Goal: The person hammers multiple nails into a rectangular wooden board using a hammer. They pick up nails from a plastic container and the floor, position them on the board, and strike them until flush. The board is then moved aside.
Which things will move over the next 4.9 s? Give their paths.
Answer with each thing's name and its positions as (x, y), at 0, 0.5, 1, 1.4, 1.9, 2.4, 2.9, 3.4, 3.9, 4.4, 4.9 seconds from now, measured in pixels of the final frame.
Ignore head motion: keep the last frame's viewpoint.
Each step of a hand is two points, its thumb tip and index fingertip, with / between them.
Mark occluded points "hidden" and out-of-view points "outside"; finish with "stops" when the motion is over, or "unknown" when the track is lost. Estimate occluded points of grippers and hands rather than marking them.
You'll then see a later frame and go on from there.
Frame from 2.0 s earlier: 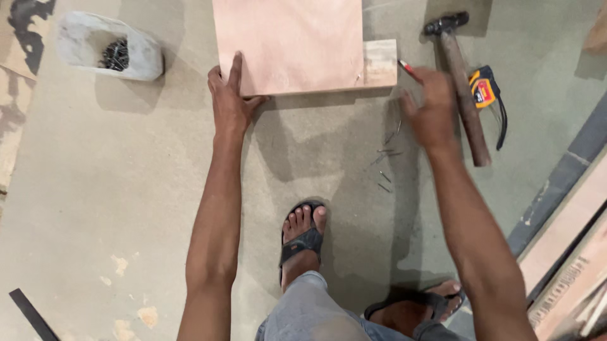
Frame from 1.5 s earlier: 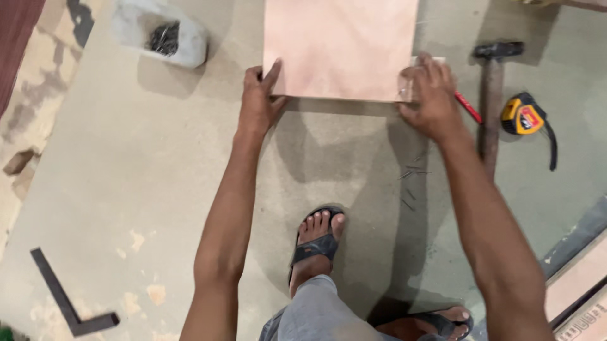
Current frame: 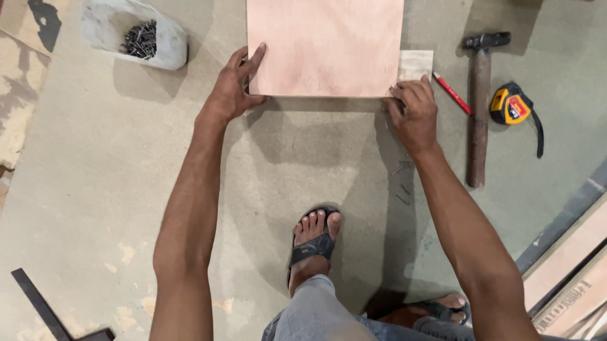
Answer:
ball-peen hammer with wooden handle: (481, 104) (481, 104) (481, 104) (481, 104) (481, 104) (481, 104) (481, 104) (481, 104) (481, 104) (496, 96) (423, 135)
left hand: (266, 107)/(265, 48) (262, 105)/(258, 63) (251, 94)/(242, 71) (253, 61)/(256, 54) (252, 65)/(251, 66) (253, 67)/(251, 65) (251, 88)/(250, 81) (372, 107)/(373, 78) (373, 104)/(373, 82) (373, 103)/(373, 80) (368, 100)/(367, 80)
right hand: (388, 100)/(392, 94) (387, 101)/(393, 92) (387, 101)/(391, 92) (385, 103)/(391, 94) (385, 103)/(391, 94) (386, 105)/(391, 95) (385, 104)/(392, 94) (389, 104)/(393, 93) (419, 95)/(430, 75) (481, 95)/(503, 89) (413, 154)/(414, 160)

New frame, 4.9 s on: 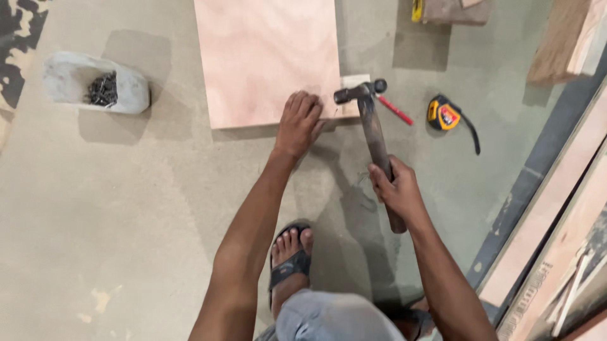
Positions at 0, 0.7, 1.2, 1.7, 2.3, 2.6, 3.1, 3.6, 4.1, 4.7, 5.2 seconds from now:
ball-peen hammer with wooden handle: (376, 144) (481, 120) (504, 238) (357, 140) (462, 199) (391, 146) (368, 124) (403, 141) (391, 137) (318, 159) (307, 163)
left hand: (324, 119)/(320, 101) (324, 123)/(320, 105) (323, 123)/(318, 107) (315, 127)/(315, 106) (304, 134)/(311, 112) (303, 134)/(310, 114) (307, 131)/(311, 111) (333, 114)/(313, 76) (236, 128)/(229, 80) (225, 134)/(227, 85) (243, 126)/(225, 96)
right hand: (370, 161)/(373, 167) (416, 178)/(420, 177) (404, 193)/(409, 186) (368, 174)/(377, 167) (391, 178)/(396, 186) (378, 174)/(387, 170) (366, 161)/(376, 158) (396, 166)/(404, 162) (386, 163)/(395, 160) (328, 179)/(334, 169) (315, 184)/(320, 173)

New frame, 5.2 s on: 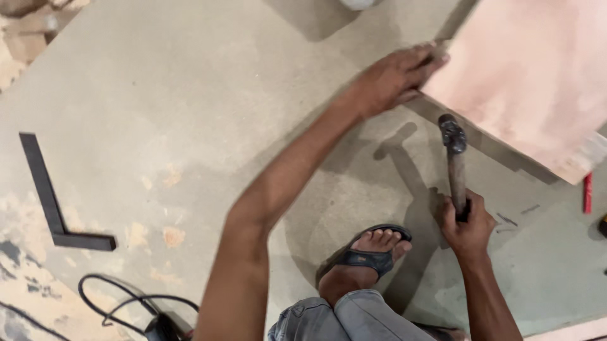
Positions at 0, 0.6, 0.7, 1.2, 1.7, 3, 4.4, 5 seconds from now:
ball-peen hammer with wooden handle: (457, 175) (459, 164) (456, 162) (489, 160) (569, 193) outside (590, 181) (599, 149)
red pencil: (588, 191) (588, 191) (588, 191) (588, 191) (588, 191) (582, 218) hidden hidden
left hand: (420, 92)/(450, 54) (422, 105)/(433, 69) (425, 93)/(423, 64) (411, 65)/(408, 50) (421, 35)/(418, 23) (530, 238)/(562, 219) (447, 57)/(418, 24) (441, 76)/(461, 32)
right hand: (447, 198)/(459, 192) (449, 186)/(459, 182) (445, 186)/(456, 181) (470, 178)/(480, 177) (531, 203)/(527, 205) outside (575, 180)/(598, 159) (592, 148)/outside

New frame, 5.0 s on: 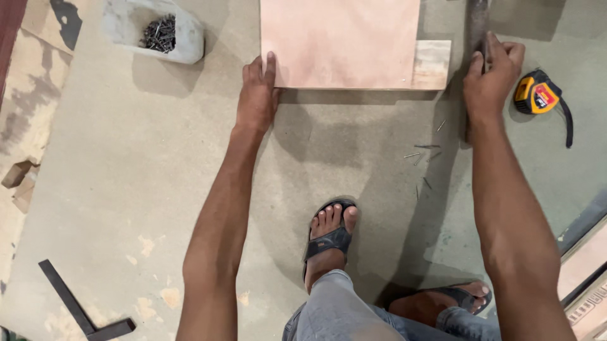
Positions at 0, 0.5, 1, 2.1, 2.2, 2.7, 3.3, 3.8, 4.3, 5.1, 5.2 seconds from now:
ball-peen hammer with wooden handle: (476, 55) (470, 59) (470, 59) (470, 59) (470, 59) (470, 59) (480, 61) (518, 23) (374, 79) (323, 103) (319, 100)
small steel nail: hidden hidden hidden hidden hidden hidden hidden (335, 114) (268, 87) (276, 91) (278, 87)
left hand: (281, 79)/(271, 42) (277, 92)/(273, 46) (275, 101)/(278, 39) (272, 72)/(266, 75) (271, 72)/(267, 71) (269, 71)/(258, 54) (422, 149)/(425, 142) (343, 114)/(343, 100) (258, 94)/(258, 87) (268, 95)/(264, 87) (269, 95)/(264, 88)
right hand: (478, 55)/(487, 32) (385, 95)/(403, 53) (390, 101)/(402, 57) (391, 98)/(402, 57) (390, 97)/(403, 57) (395, 98)/(400, 56) (475, 96)/(506, 64) (489, 74)/(497, 58) (365, 111)/(369, 107) (335, 143)/(341, 119) (331, 144)/(337, 120)

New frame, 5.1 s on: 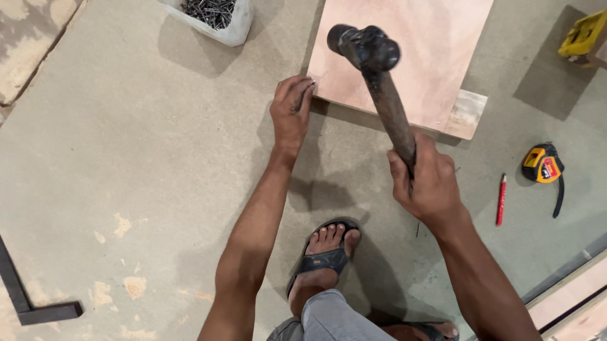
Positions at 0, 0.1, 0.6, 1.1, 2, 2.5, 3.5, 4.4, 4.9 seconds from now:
ball-peen hammer with wooden handle: (392, 114) (389, 110) (397, 133) (403, 145) (391, 121) (402, 115) (379, 109) (432, 205) (351, 116)
left hand: (312, 88)/(313, 79) (313, 88)/(312, 80) (307, 95)/(307, 86) (309, 92)/(309, 83) (310, 99)/(332, 39) (356, 146)/(365, 109) (362, 132)/(360, 93) (359, 131)/(357, 100) (353, 132)/(352, 108)
right hand: (392, 155)/(407, 134) (388, 156)/(402, 134) (376, 166)/(386, 153) (371, 163)/(371, 165) (385, 151)/(390, 150) (392, 145)/(397, 139) (371, 157)/(379, 152) (355, 174)/(360, 163) (357, 151)/(367, 144)

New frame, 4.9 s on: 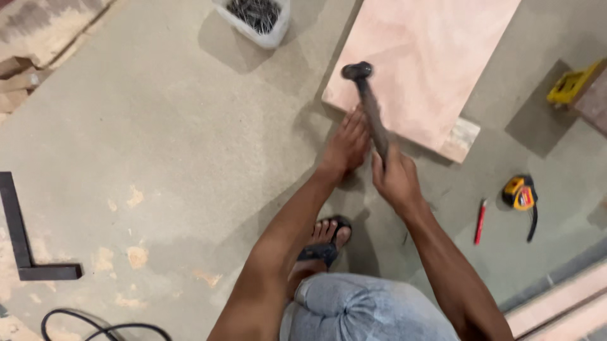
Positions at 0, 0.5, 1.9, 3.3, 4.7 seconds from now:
ball-peen hammer with wooden handle: (375, 123) (386, 152) (327, 204) (374, 178) (367, 182)
left hand: (368, 140)/(371, 118) (366, 142)/(373, 118) (323, 83)/(351, 67) (429, 131)/(454, 107) (350, 80)/(350, 66)
right hand: (375, 156)/(385, 151) (377, 172)/(381, 163) (341, 223)/(342, 201) (375, 190)/(388, 184) (353, 176)/(371, 164)

